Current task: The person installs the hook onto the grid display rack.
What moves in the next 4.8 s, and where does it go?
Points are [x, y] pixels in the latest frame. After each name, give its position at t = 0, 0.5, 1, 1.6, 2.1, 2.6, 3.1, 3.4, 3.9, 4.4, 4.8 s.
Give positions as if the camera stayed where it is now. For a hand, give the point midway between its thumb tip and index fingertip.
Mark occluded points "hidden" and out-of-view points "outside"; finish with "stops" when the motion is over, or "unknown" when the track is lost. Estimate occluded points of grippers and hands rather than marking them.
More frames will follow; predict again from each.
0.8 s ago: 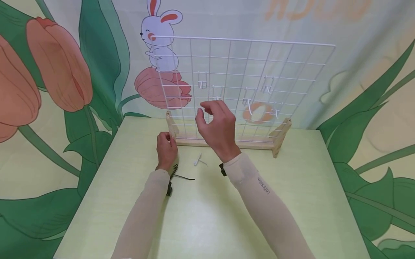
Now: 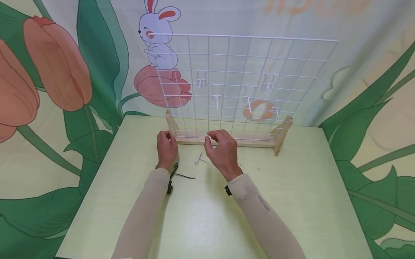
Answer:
white metal hook: [200, 159] [200, 159] [200, 159] [200, 158] [199, 158] [200, 158] [200, 158] [200, 154] [205, 145] [220, 132] [232, 121]
right hand: [207, 136] [209, 148] [207, 156] [203, 156] [202, 157] [202, 157] [203, 157] [203, 153] [209, 146] [223, 134] [234, 126]

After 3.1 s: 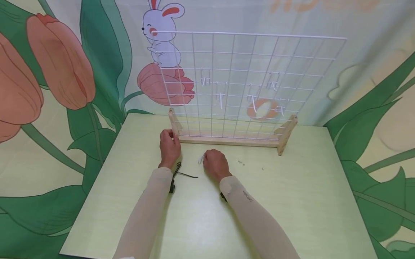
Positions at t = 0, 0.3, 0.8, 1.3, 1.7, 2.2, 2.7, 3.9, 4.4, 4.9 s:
white metal hook: [203, 157] [203, 153] [209, 144] [224, 131] [238, 121] [250, 100] [243, 85] [243, 76] [243, 78] [242, 80]
right hand: [206, 156] [206, 152] [212, 146] [226, 133] [238, 126] [247, 107] [242, 93] [240, 84] stops

